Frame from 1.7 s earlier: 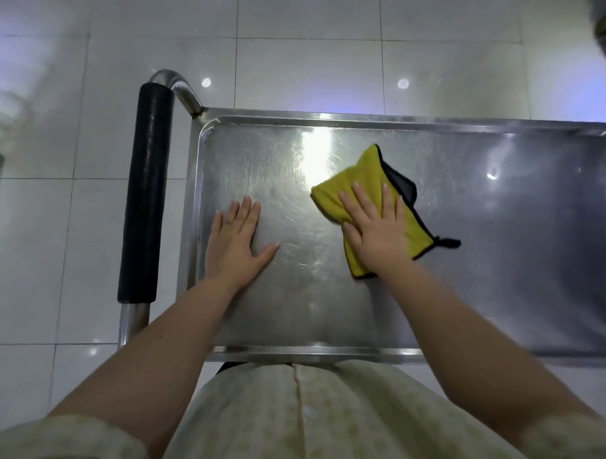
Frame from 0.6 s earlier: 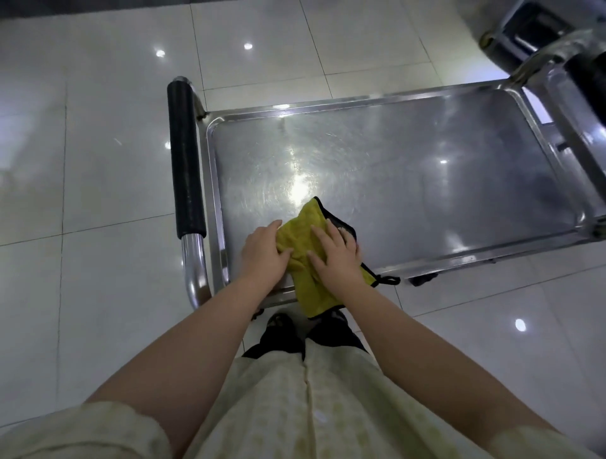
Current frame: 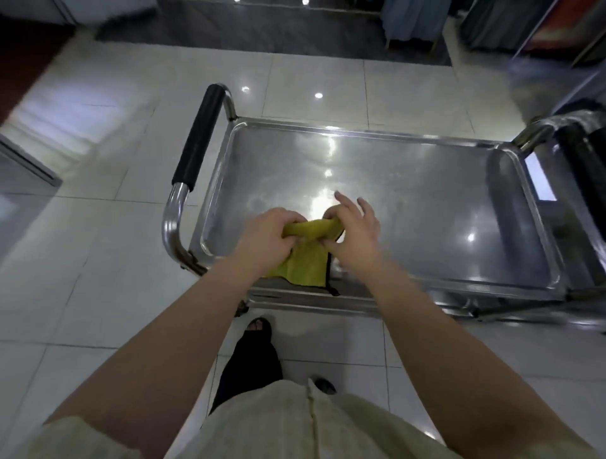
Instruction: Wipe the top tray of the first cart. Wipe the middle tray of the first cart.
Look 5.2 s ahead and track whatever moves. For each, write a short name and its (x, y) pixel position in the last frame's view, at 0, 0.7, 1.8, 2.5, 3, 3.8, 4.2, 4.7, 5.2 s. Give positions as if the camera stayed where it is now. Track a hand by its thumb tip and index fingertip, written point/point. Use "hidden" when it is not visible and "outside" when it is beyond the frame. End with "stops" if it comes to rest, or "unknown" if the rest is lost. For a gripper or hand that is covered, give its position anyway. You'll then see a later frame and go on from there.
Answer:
yellow cleaning cloth with black trim: (307, 251) (387, 343) (412, 386) (417, 335) (415, 293) (451, 272) (419, 260) (384, 253) (449, 256)
left hand: (298, 237)/(309, 229) (348, 338)/(345, 311) (407, 377)/(412, 333) (408, 334)/(403, 314) (409, 285)/(401, 273) (375, 259)/(374, 244) stops
right hand: (322, 239)/(324, 219) (393, 327)/(406, 312) (413, 410)/(424, 366) (430, 334)/(427, 320) (426, 284)/(435, 273) (423, 265)/(451, 262) (412, 262)/(417, 246) (372, 255)/(372, 241) (438, 251)/(445, 241)

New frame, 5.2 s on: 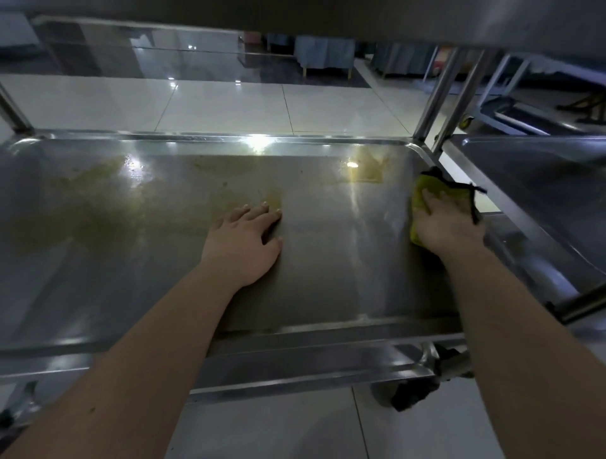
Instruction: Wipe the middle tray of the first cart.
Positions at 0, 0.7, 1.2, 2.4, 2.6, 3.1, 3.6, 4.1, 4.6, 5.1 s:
yellow cleaning cloth with black trim: (441, 210) (358, 197) (287, 187) (444, 213) (321, 225) (299, 202) (302, 189) (282, 183) (291, 250) (321, 207)
left hand: (280, 233)/(279, 205) (268, 198)/(261, 177) (266, 198)/(255, 171) (255, 198)/(250, 176) (250, 200)/(247, 177) (249, 199)/(246, 177) (251, 200)/(247, 177) (247, 200)/(245, 178) (255, 208)/(247, 184) (262, 210)/(259, 183)
right hand: (417, 204)/(425, 187) (345, 199)/(347, 178) (268, 188)/(268, 169) (419, 210)/(424, 192) (300, 230)/(301, 202) (294, 208)/(287, 185) (278, 213)/(289, 181) (269, 197)/(265, 173) (318, 273)/(294, 245) (324, 227)/(310, 200)

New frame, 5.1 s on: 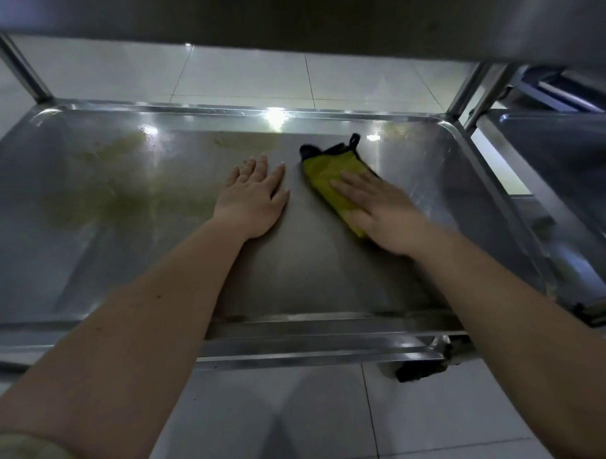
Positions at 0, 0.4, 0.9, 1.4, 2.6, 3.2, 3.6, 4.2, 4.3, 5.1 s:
yellow cleaning cloth with black trim: (345, 187) (374, 183) (376, 249) (376, 237) (478, 187) (411, 241) (390, 234) (254, 174) (209, 176) (209, 158)
left hand: (285, 187)/(282, 159) (304, 202)/(301, 170) (306, 206)/(305, 172) (332, 191)/(352, 169) (360, 192)/(359, 166) (356, 193)/(359, 169) (242, 186)/(248, 166) (171, 190)/(164, 151) (167, 189)/(153, 151) (185, 191)/(183, 165)
right hand: (347, 208)/(334, 179) (384, 195)/(371, 169) (389, 278)/(366, 245) (390, 264)/(365, 233) (473, 202)/(468, 175) (393, 257)/(391, 222) (368, 250)/(368, 217) (223, 189)/(233, 161) (184, 193)/(186, 165) (205, 169)/(199, 148)

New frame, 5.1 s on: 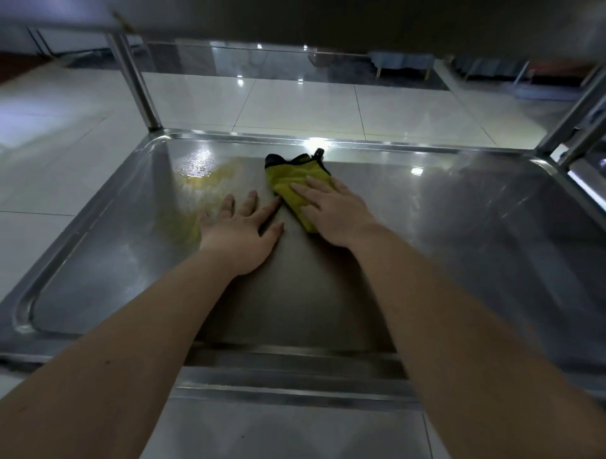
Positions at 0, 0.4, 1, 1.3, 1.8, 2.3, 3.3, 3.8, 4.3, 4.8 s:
yellow cleaning cloth with black trim: (303, 189) (427, 180) (501, 228) (351, 244) (555, 294) (316, 307) (291, 276) (270, 269) (194, 257) (333, 238)
left hand: (282, 220)/(278, 194) (286, 220)/(280, 193) (273, 221)/(268, 195) (266, 221)/(268, 198) (267, 230)/(268, 205) (264, 230)/(268, 209) (132, 260)/(133, 228) (112, 249)/(124, 218) (124, 249)/(136, 218) (119, 248)/(131, 217)
right hand: (301, 200)/(294, 179) (405, 181)/(410, 166) (484, 239)/(490, 214) (322, 266)/(327, 232) (534, 307)/(536, 273) (274, 336)/(284, 286) (252, 297)/(259, 250) (250, 285)/(255, 245) (162, 270)/(176, 234) (304, 237)/(319, 214)

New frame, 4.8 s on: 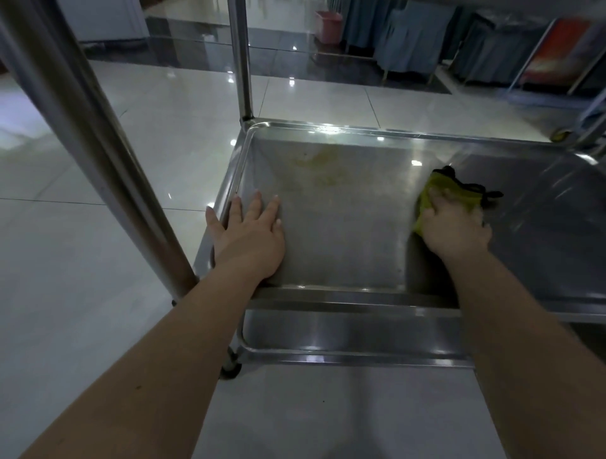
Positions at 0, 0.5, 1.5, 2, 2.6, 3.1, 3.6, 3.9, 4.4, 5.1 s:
yellow cleaning cloth with black trim: (452, 208) (393, 191) (399, 176) (279, 149) (293, 159) (261, 210) (272, 230) (282, 241) (276, 223) (290, 220)
left hand: (276, 216)/(275, 191) (275, 216)/(270, 190) (290, 192)/(283, 169) (290, 195)/(284, 172) (282, 192)/(275, 167) (242, 201)/(248, 158) (321, 219)/(278, 189) (336, 237)/(294, 203) (326, 211)/(272, 186) (346, 233)/(328, 196)
right hand: (427, 208)/(431, 190) (378, 193)/(380, 173) (379, 176)/(381, 161) (266, 153)/(260, 142) (285, 163)/(279, 152) (262, 229)/(244, 214) (379, 238)/(376, 209) (379, 242)/(378, 213) (381, 242)/(381, 213) (387, 247)/(379, 213)

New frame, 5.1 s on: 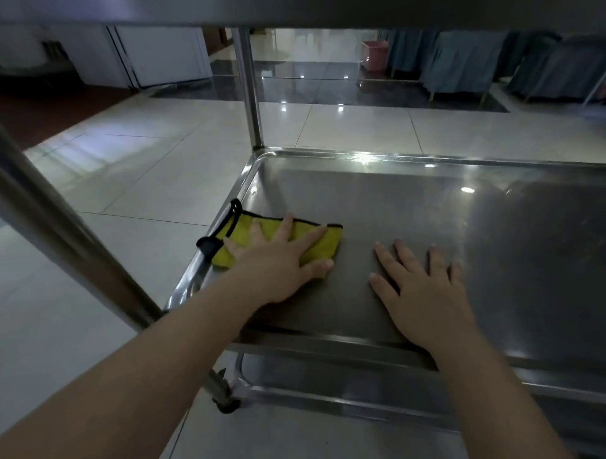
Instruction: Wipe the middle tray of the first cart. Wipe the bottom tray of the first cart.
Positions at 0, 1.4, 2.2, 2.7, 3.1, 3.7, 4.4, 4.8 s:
yellow cleaning cloth with black trim: (277, 243) (366, 212) (397, 298) (392, 302) (414, 334) outside (457, 446) (453, 387)
left hand: (332, 260)/(322, 220) (416, 211)/(409, 190) (462, 330)/(455, 282) (350, 329)/(354, 283) (347, 329)/(349, 308) (388, 457)/(387, 427) (422, 426)/(408, 430) (389, 363)/(387, 344)
right hand: (377, 278)/(379, 240) (445, 288)/(453, 246) (475, 264)/(458, 259) (410, 352)/(427, 297) (451, 354)/(458, 316) outside (481, 400)/(490, 412) (408, 366)/(438, 349)

